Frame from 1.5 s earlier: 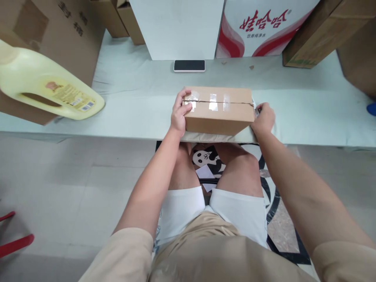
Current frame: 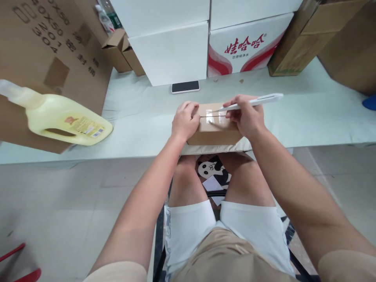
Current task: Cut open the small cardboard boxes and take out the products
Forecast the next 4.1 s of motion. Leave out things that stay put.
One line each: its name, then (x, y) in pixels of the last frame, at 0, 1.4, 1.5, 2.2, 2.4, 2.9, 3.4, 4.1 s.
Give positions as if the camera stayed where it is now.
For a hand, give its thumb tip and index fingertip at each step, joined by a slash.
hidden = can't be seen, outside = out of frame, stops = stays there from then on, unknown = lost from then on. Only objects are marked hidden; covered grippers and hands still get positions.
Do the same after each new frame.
white utility knife: (250, 103) (242, 106) (243, 106) (247, 107) (240, 109) (241, 108) (275, 109) hidden
left hand: (193, 115)/(201, 108) (194, 116)/(201, 108) (194, 115)/(201, 108) (192, 113)/(198, 102) (192, 115)/(200, 104) (193, 115)/(200, 105) (193, 115)/(197, 104) (188, 120)/(182, 116)
right hand: (230, 93)/(223, 108) (221, 110)/(219, 114) (222, 109)/(220, 114) (221, 105)/(221, 112) (215, 110)/(216, 115) (218, 110)/(218, 116) (253, 98)/(249, 100) (249, 119)/(246, 113)

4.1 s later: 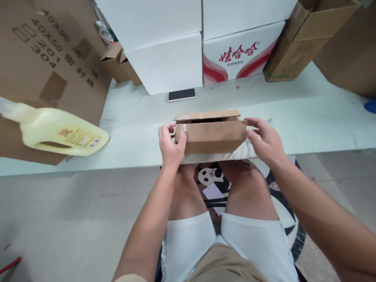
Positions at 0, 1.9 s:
small brown cardboard box: (210, 133) (207, 145)
left hand: (182, 131)/(177, 126) (185, 160)/(183, 165)

